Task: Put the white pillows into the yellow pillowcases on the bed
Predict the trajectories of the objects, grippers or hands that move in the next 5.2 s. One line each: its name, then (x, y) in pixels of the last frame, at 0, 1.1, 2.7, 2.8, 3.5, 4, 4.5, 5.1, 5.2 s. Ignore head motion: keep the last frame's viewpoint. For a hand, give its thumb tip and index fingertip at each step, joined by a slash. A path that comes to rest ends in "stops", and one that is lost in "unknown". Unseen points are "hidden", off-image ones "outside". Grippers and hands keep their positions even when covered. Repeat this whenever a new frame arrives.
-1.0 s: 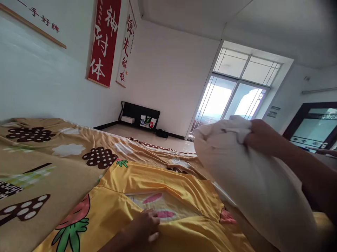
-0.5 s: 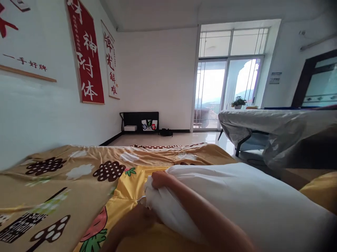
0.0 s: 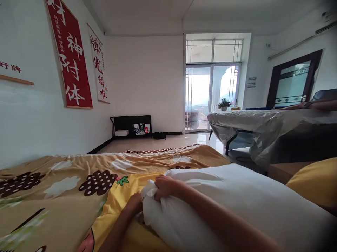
white pillow: (237, 203) (232, 213) hidden (232, 194) (240, 205) (245, 215) (247, 198) (243, 212) (239, 216)
yellow pillowcase with carrot print: hidden (131, 234) (164, 246) (168, 247) (135, 221) (131, 221) (153, 242) outside outside
right hand: (157, 200)/(156, 190) (143, 220)/(138, 205) unknown

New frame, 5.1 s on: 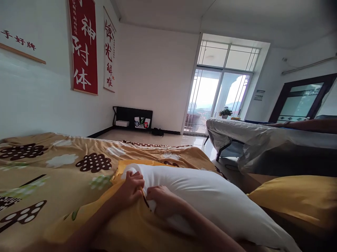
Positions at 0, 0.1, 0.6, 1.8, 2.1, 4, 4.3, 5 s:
white pillow: (203, 200) (200, 202) (201, 209) (217, 211) (208, 213) (194, 216) (194, 214) (186, 215)
yellow pillowcase with carrot print: (129, 220) (127, 223) (114, 226) (140, 220) (131, 218) (113, 216) (121, 217) (114, 230)
left hand: (139, 197)/(138, 197) (136, 199)/(133, 198) (119, 193)/(114, 196) (161, 192)/(159, 199) (125, 227)/(131, 216) (102, 204)/(102, 208) (104, 185)/(102, 190) (93, 212)/(86, 219)
right hand: (155, 215)/(147, 209) (154, 221)/(146, 213) (168, 220)/(153, 207) (161, 212)/(153, 202) (162, 225)/(152, 215) (135, 212)/(139, 219) (149, 233)/(149, 230) (173, 228)/(166, 222)

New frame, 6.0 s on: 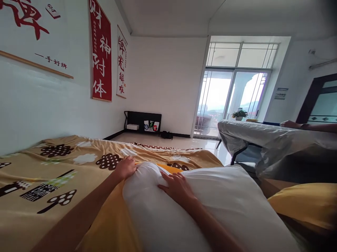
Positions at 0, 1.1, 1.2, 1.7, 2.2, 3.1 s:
white pillow: (205, 209) (218, 226) (218, 224) (218, 226) (219, 224) (216, 223)
yellow pillowcase with carrot print: (112, 217) (103, 234) (103, 231) (102, 236) (105, 232) (108, 223)
left hand: (137, 166)/(135, 164) (130, 168)/(124, 170) (130, 169)/(124, 171) (130, 172)/(125, 172) (135, 164)/(135, 165) (128, 169)/(129, 167)
right hand: (160, 187)/(160, 173) (160, 194)/(156, 176) (160, 194)/(156, 176) (160, 195)/(156, 176) (161, 193)/(157, 177) (158, 194)/(158, 176)

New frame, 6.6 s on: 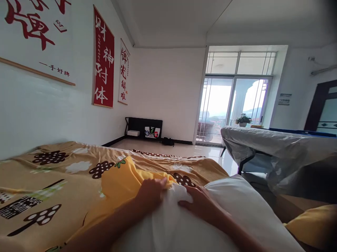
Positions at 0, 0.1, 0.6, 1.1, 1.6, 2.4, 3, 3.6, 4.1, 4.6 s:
white pillow: (200, 220) (202, 215) (192, 215) (192, 210) (202, 211) (200, 217) (203, 195) (216, 195) (221, 197) (222, 198)
yellow pillowcase with carrot print: (120, 190) (120, 190) (125, 189) (130, 195) (137, 193) (135, 195) (162, 190) (174, 189) (171, 191) (174, 189)
left hand: (163, 189)/(164, 187) (166, 177)/(167, 177) (157, 193)/(158, 194) (166, 230)/(160, 235) (101, 179)/(99, 186) (121, 158)/(120, 162) (138, 170)/(137, 164) (140, 191)/(141, 196) (137, 178)/(138, 176) (143, 167)/(138, 172)
right hand: (182, 203)/(185, 197) (174, 201)/(178, 198) (176, 181)/(179, 179) (155, 168)/(157, 173) (171, 161)/(181, 171) (169, 181)/(177, 181) (189, 160)/(193, 167) (156, 173)/(153, 157) (165, 177)/(164, 178) (153, 183)/(148, 179)

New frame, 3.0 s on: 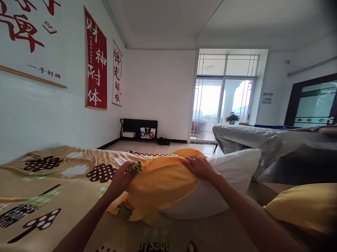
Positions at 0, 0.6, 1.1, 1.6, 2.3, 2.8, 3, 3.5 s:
white pillow: (197, 188) (207, 185) (211, 186) (212, 187) (199, 179) (193, 175) stops
yellow pillowcase with carrot print: (161, 185) (172, 183) (169, 185) (172, 184) (163, 177) (158, 174) (156, 175) (155, 178)
left hand: (138, 169)/(137, 164) (142, 188)/(142, 192) (138, 176)/(138, 174) (143, 166)/(139, 171) (140, 150)/(137, 154) (140, 155)/(136, 156) (138, 156)/(138, 155) (134, 163)/(133, 162)
right hand: (184, 158)/(188, 163) (155, 170)/(152, 157) (163, 174)/(162, 174) (152, 180)/(148, 176) (150, 172)/(152, 173) (154, 169)/(154, 170) (154, 158)/(152, 157) (149, 151)/(151, 153)

